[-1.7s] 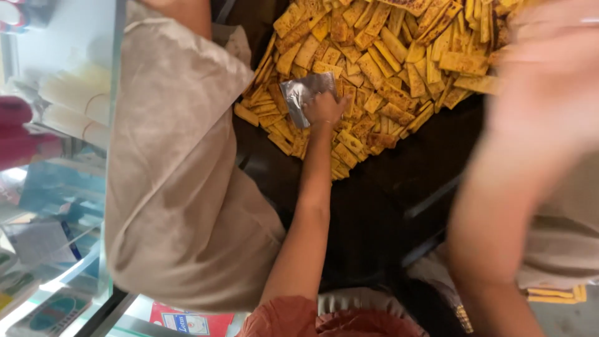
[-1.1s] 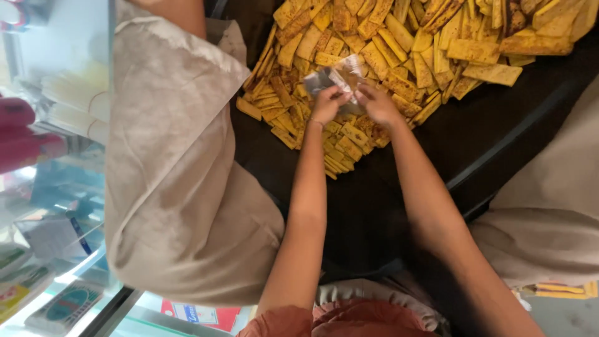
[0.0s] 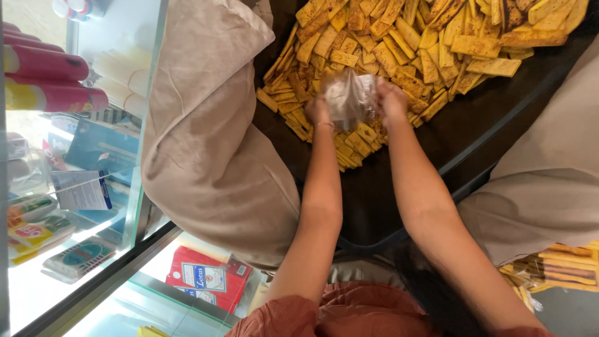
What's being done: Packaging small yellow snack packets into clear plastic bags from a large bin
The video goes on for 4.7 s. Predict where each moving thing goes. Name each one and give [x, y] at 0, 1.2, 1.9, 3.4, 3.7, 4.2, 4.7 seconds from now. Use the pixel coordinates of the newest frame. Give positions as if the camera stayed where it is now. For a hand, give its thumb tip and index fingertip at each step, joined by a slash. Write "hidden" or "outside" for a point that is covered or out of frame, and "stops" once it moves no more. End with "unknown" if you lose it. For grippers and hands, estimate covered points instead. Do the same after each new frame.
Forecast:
stack of clear plastic bags: [347, 97] [328, 86] stops
single clear plastic bag: hidden [371, 29] [356, 99] [355, 100] [361, 96] [373, 90] [384, 85]
left hand: [320, 92]/[323, 96] [319, 58]/[326, 59] [334, 81]/[339, 86] [337, 76]/[347, 87] [353, 71]/[358, 85] [376, 57]/[375, 82] [353, 71]/[361, 88]
right hand: [381, 75]/[381, 85] [413, 54]/[411, 51] [368, 115]/[363, 115] [370, 79]/[370, 79] [372, 74]/[369, 79] [364, 63]/[364, 84] [416, 65]/[411, 77]

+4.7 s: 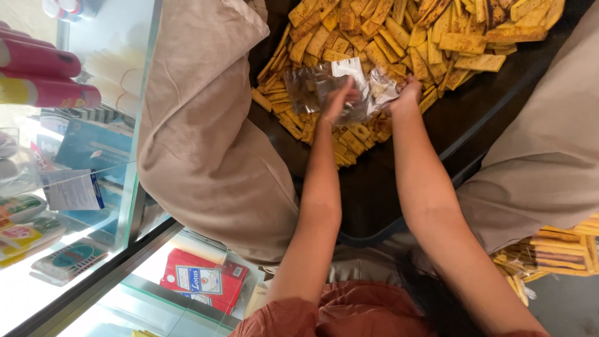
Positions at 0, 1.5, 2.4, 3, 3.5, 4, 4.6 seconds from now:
single clear plastic bag: [382, 90] [361, 98] [360, 95] [354, 106] [360, 114] [357, 95] [356, 93]
left hand: [352, 77]/[359, 93] [359, 83]/[355, 100] [328, 75]/[331, 98] [414, 91]/[404, 98] [343, 68]/[338, 87] stops
right hand: [413, 71]/[408, 83] [367, 74]/[373, 91] [413, 62]/[389, 68] [376, 71]/[369, 83] [358, 78]/[364, 90] [349, 85]/[349, 68] [357, 85]/[359, 78]

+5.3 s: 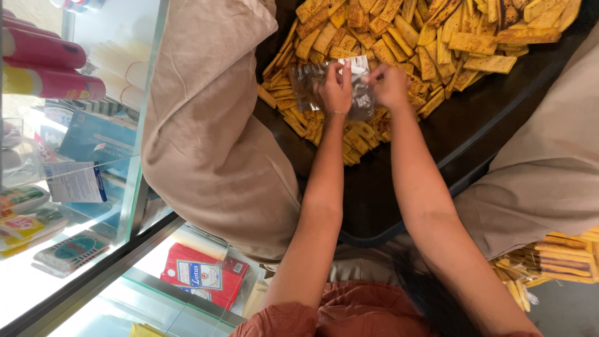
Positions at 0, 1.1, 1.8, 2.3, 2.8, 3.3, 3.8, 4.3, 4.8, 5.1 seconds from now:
single clear plastic bag: [360, 90] [368, 81] [370, 83] [368, 86] [367, 81] [377, 78] [384, 75] [390, 70] [398, 59] [373, 68]
left hand: [349, 63]/[342, 67] [361, 71]/[360, 72] [357, 78]/[368, 71] [359, 80]/[353, 78] [352, 81]/[364, 62] [373, 91]/[377, 69] [356, 98]/[354, 65] [369, 95]/[362, 97] [373, 94]/[382, 84] [356, 73]/[343, 69]
right hand: [365, 79]/[370, 77] [375, 77]/[384, 76] [376, 72]/[383, 64] [378, 83]/[367, 77] [377, 88]/[367, 76] [381, 81]/[381, 78] [389, 84]/[407, 66] [388, 77]/[395, 78] [383, 79]/[400, 55] [380, 84]/[385, 74]

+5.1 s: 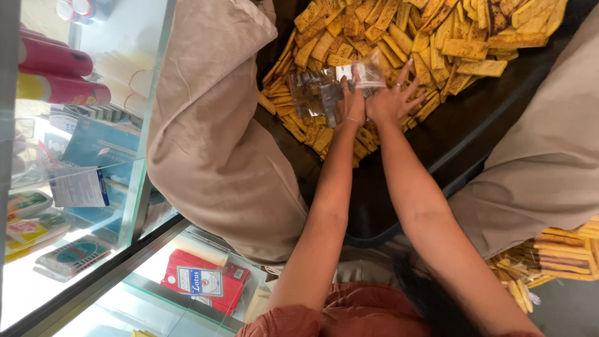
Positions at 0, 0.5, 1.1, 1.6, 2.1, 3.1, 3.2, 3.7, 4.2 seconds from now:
single clear plastic bag: [372, 74] [370, 75] [383, 81] [379, 85] [384, 81] [379, 78] [376, 79] [374, 86] [389, 88]
left hand: [354, 79]/[341, 75] [366, 85]/[363, 75] [364, 106]/[366, 105] [369, 99]/[364, 104] [369, 100]/[374, 95] [369, 95]/[356, 77] [363, 97]/[359, 91] [362, 99]/[356, 99] [350, 85]/[350, 80]
right hand: [379, 89]/[384, 80] [381, 87]/[387, 85] [388, 84]/[405, 66] [371, 99]/[389, 82] [385, 88]/[396, 74] [374, 94]/[385, 92] [372, 99]/[383, 89] [384, 97]/[380, 89] [402, 81]/[407, 80]

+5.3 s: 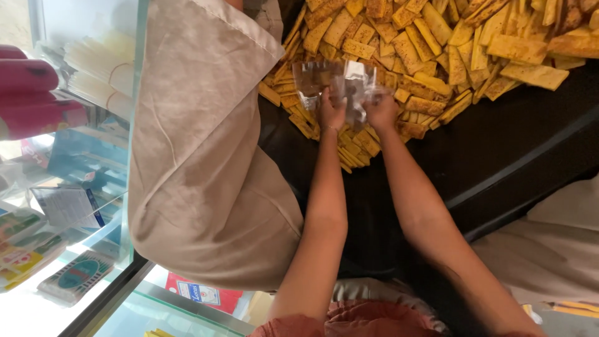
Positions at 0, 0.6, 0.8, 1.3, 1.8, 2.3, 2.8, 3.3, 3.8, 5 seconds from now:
stack of clear plastic bags: [335, 88] [363, 68] [361, 60] [300, 36] [294, 43] stops
single clear plastic bag: [367, 95] [385, 76] [386, 70] [389, 70] [400, 82] [402, 81] [398, 77] [397, 78] [395, 81] [396, 65]
small bunch of yellow snack strips: hidden hidden hidden hidden hidden hidden [352, 75] [345, 62] [343, 61] [387, 45]
left hand: [346, 97]/[327, 87] [359, 81]/[354, 78] [350, 75]/[351, 73] [290, 70]/[272, 70] [354, 80]/[356, 72] [353, 107]/[347, 87] [351, 81]/[344, 81] [346, 64]/[335, 67] [354, 67]/[342, 70] [383, 53]/[384, 29]
right hand: [361, 101]/[372, 98] [375, 82]/[375, 74] [383, 75]/[382, 64] [406, 62]/[395, 72] [399, 80]/[412, 75] [406, 82]/[413, 83] [402, 78]/[403, 79] [410, 79]/[403, 80] [391, 94]/[406, 71] [382, 78]/[401, 61]

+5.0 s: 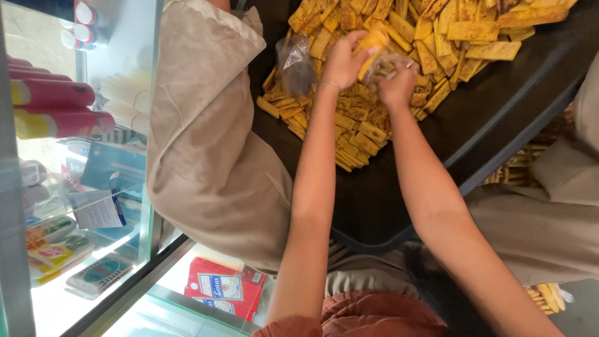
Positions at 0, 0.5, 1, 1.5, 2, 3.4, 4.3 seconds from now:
single clear plastic bag: [386, 67] [389, 48] [388, 31] [366, 25] [325, 23] [399, 38] [410, 40]
small bunch of yellow snack strips: [372, 46] [380, 66] [376, 50] [364, 35] [330, 19] [408, 28] [415, 41]
left hand: [369, 53]/[367, 33] [377, 82]/[383, 54] [370, 67]/[372, 56] [366, 60]/[365, 34] [324, 35]/[320, 23] [382, 62]/[388, 54] [396, 62]/[398, 51]
right hand: [375, 80]/[390, 64] [392, 61]/[399, 38] [382, 46]/[407, 23] [365, 60]/[361, 26] [336, 70]/[326, 51] [406, 20]/[387, 26] [436, 21]/[421, 13]

